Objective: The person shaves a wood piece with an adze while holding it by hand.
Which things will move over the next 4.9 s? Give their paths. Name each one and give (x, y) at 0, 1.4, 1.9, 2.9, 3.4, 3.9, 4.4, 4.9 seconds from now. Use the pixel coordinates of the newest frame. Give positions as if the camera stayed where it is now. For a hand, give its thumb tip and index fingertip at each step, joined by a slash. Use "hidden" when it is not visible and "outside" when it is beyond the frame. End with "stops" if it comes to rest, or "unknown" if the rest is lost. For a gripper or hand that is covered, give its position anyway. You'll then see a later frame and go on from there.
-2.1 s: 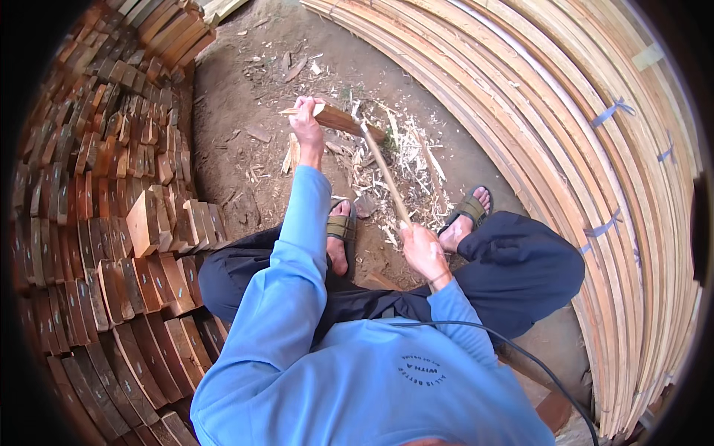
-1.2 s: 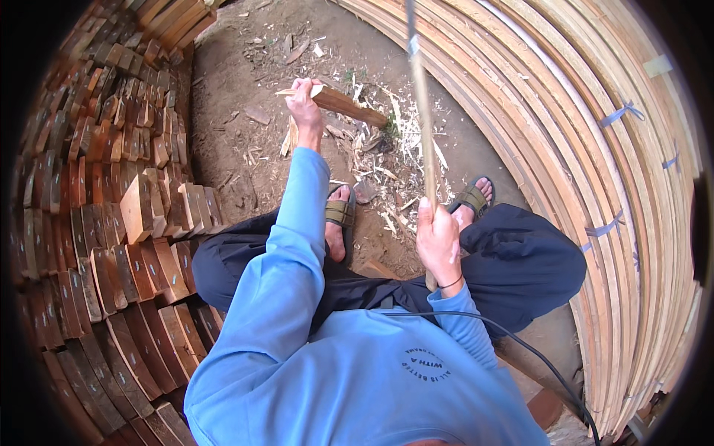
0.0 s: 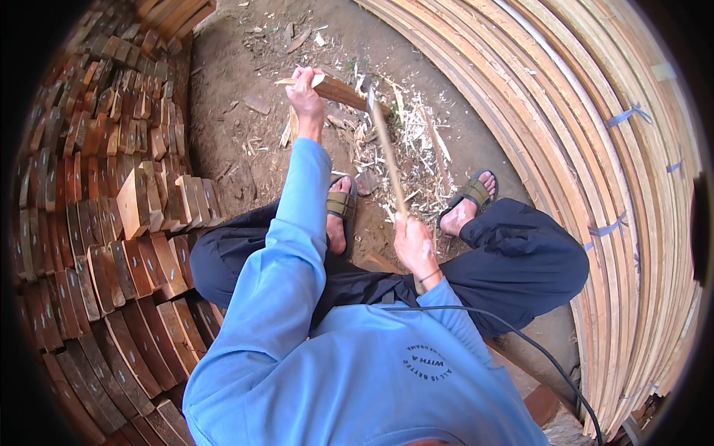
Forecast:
long wooden-handled blade (adze): (386, 147) (379, 153) (388, 126) (399, 122) (380, 148) (395, 126) (377, 152) (381, 132)

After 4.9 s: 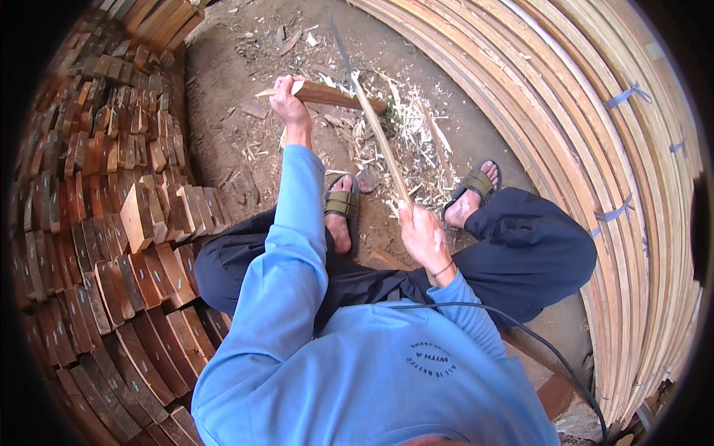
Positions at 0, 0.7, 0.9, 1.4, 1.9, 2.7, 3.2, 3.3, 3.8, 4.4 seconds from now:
long wooden-handled blade (adze): (376, 128) (370, 131) (368, 143) (371, 125) (369, 141) (371, 126) (372, 138) (383, 136) (380, 120) (398, 118)

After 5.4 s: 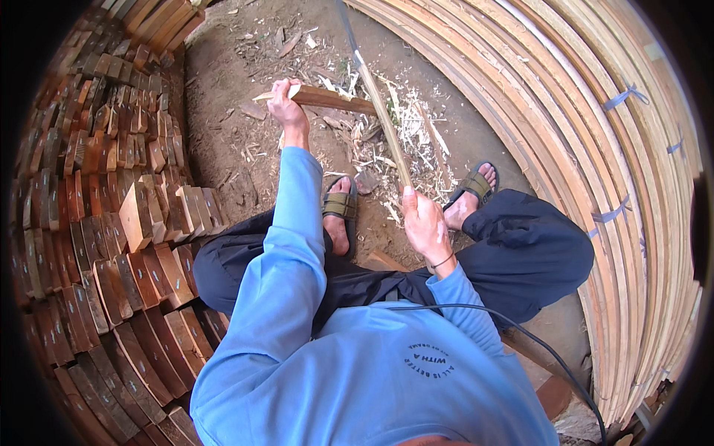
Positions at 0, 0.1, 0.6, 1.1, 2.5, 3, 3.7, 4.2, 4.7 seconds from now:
long wooden-handled blade (adze): (383, 116) (374, 132) (378, 123) (372, 133) (372, 142) (378, 114) (371, 142) (372, 126) (372, 143)

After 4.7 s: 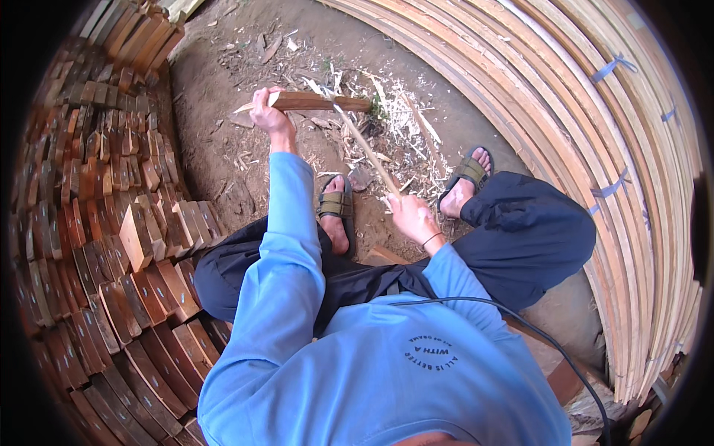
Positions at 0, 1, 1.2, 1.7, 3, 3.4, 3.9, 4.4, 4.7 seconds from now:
brown wood piece: (311, 101) (310, 101) (310, 101) (312, 100) (309, 105) (311, 101) (312, 100) (325, 87) (333, 85)
long wooden-handled blade (adze): (359, 139) (358, 134) (355, 113) (355, 134) (357, 141) (362, 132) (362, 112) (381, 127) (396, 103)
left hand: (261, 90)/(271, 90) (260, 88)/(269, 88) (261, 87)/(271, 87) (264, 89)/(273, 89) (261, 94)/(269, 93) (262, 88)/(273, 90) (265, 87)/(273, 88) (296, 62)/(308, 65) (305, 56)/(316, 61)
right hand: (392, 191)/(401, 203) (384, 191)/(394, 203) (386, 185)/(394, 196) (383, 189)/(397, 206) (386, 197)/(397, 212) (388, 185)/(396, 202) (397, 187)/(403, 193) (410, 187)/(416, 189) (418, 179)/(426, 181)

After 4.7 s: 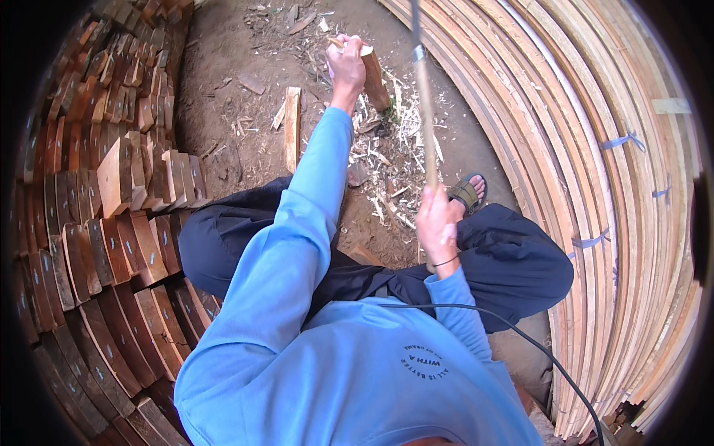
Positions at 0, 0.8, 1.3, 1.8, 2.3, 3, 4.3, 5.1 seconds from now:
brown wood piece: (371, 77) (371, 78) (370, 82) (368, 80) (367, 81) (364, 81) (357, 79) (357, 81)
long wooden-handled blade (adze): (426, 114) (401, 142) (428, 118) (394, 143) (434, 121) (429, 114) (391, 139) (416, 121)
left hand: (356, 39)/(364, 48) (354, 42)/(362, 50) (353, 42)/(361, 51) (351, 45)/(357, 52) (349, 48)/(358, 55) (343, 49)/(354, 55) (334, 50)/(345, 57) (329, 50)/(340, 57)
right hand: (427, 191)/(431, 194) (413, 204)/(417, 212) (422, 195)/(423, 203) (407, 203)/(410, 214) (410, 202)/(411, 206) (416, 199)/(417, 208) (399, 208)/(404, 214) (400, 201)/(404, 202)

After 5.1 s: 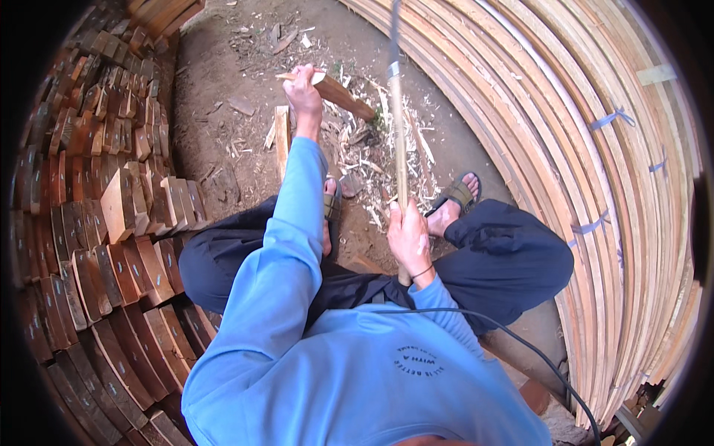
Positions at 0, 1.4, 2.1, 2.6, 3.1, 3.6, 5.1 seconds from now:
brown wood piece: (338, 95) (335, 95) (333, 96) (331, 97) (329, 97) (327, 97) (322, 99)
long wooden-handled blade (adze): (398, 127) (390, 122) (407, 115) (362, 150) (382, 125) (361, 148) (374, 127)
left hand: (307, 68)/(318, 73) (304, 70)/(314, 75) (300, 71)/(312, 74) (295, 72)/(308, 76) (292, 71)/(304, 75) (287, 74)/(301, 77) (278, 76)/(290, 76)
right hand: (391, 207)/(395, 208) (394, 207)/(398, 210) (393, 201)/(398, 203) (374, 216)/(381, 216) (384, 206)/(388, 214) (380, 207)/(386, 213) (378, 206)/(384, 215)

